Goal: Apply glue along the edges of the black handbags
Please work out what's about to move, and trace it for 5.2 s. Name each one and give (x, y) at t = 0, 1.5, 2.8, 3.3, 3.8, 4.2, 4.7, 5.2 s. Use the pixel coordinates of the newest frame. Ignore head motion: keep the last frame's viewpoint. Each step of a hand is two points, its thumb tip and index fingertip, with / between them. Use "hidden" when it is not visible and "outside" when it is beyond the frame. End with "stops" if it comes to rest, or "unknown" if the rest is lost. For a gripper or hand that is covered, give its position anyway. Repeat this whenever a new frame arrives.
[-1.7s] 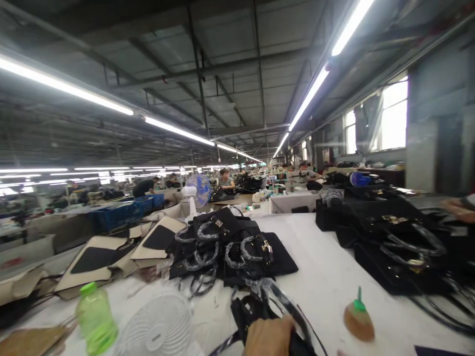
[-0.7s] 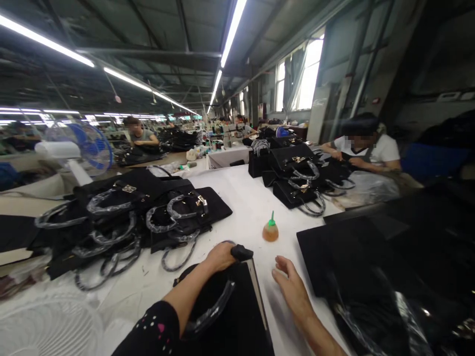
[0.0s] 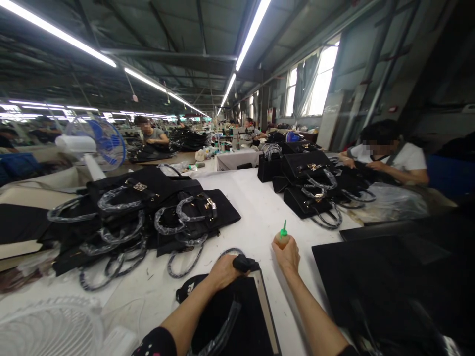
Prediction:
black handbag with gold clasp: (226, 316) outside outside outside outside outside outside outside
glue bottle with green nozzle: (283, 242) (312, 342) (301, 319) (299, 311) (301, 313) (306, 346) (308, 355) outside
left hand: (248, 273)/(244, 275) (251, 311)/(246, 306) (251, 309)/(248, 304) (249, 307)/(246, 302) stops
right hand: (277, 238)/(284, 235) (325, 331)/(322, 315) (302, 310)/(309, 301) (300, 302)/(306, 294) (302, 305)/(307, 297) (306, 334)/(306, 321) (315, 355)/(314, 336) outside

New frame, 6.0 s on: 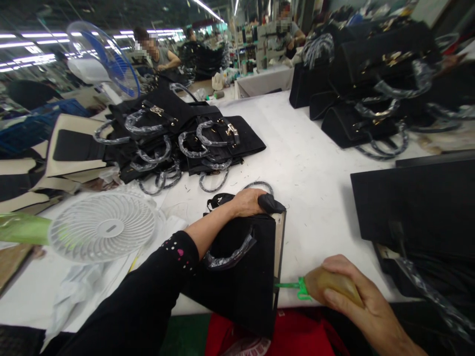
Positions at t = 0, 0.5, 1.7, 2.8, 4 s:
black handbag with gold clasp: (234, 269) (234, 269) (235, 249) (223, 258) (223, 286)
glue bottle with green nozzle: (331, 288) (330, 286) (333, 278) (330, 256) (328, 277)
left hand: (270, 212)/(266, 207) (271, 212)/(266, 208) (258, 197)/(258, 191) (242, 233)/(264, 223) (232, 259)/(253, 248)
right hand: (328, 285)/(325, 270) (326, 283)/(324, 272) (330, 276)/(327, 262) (328, 257)/(329, 245) (323, 274)/(323, 261)

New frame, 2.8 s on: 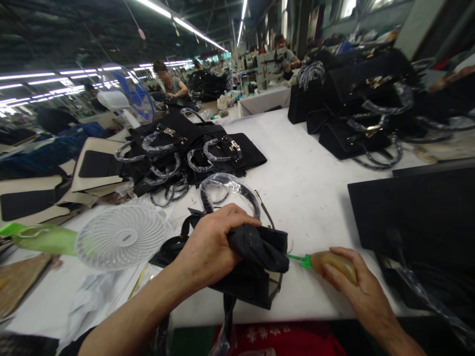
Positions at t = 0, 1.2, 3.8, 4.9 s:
black handbag with gold clasp: (226, 262) (227, 287) hidden hidden
glue bottle with green nozzle: (332, 266) (331, 287) stops
left hand: (244, 240)/(263, 230) (235, 264)/(253, 252) unknown
right hand: (329, 266)/(331, 255) (325, 284)/(325, 272) (327, 288)/(325, 276) (325, 290)/(323, 276)

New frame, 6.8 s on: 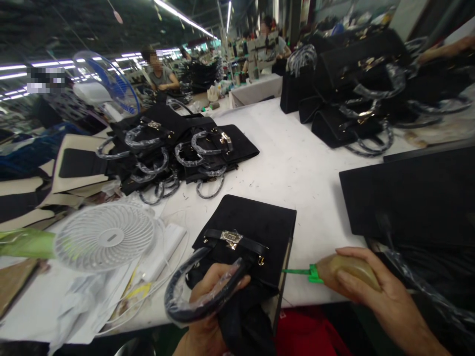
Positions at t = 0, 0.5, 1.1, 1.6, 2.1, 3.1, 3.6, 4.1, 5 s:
glue bottle with green nozzle: (346, 274) (346, 271) (349, 292) (350, 325) (353, 343) (348, 313) (358, 262) (368, 217) (260, 130)
left hand: (243, 279)/(242, 279) (242, 277)/(239, 280) (239, 282)/(240, 287) (239, 283)/(239, 286) (237, 284)/(238, 284) (234, 283)/(238, 282) (233, 278)/(238, 273) (253, 266)/(247, 270) unknown
right hand: (339, 264)/(337, 253) (341, 270)/(342, 257) (343, 292)/(344, 275) (345, 322)/(342, 297) (347, 333)/(341, 303) (341, 308)/(338, 286) unknown

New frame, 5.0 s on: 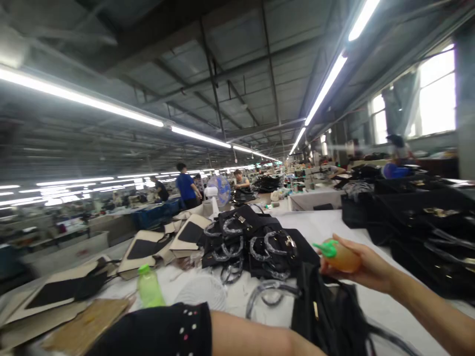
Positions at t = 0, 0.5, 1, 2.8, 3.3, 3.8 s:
black handbag with gold clasp: hidden hidden (329, 310) (291, 310) (290, 305) (283, 313)
glue bottle with green nozzle: (342, 257) hidden hidden (334, 300) (321, 296) (309, 305)

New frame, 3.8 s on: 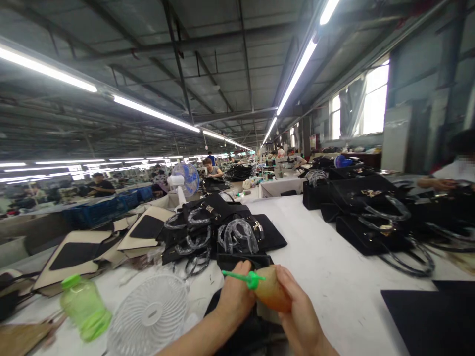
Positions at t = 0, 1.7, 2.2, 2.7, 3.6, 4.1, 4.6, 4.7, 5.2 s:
black handbag with gold clasp: (245, 302) (250, 290) (263, 293) outside outside outside outside outside outside
glue bottle with green nozzle: (271, 288) hidden outside outside outside outside outside outside outside

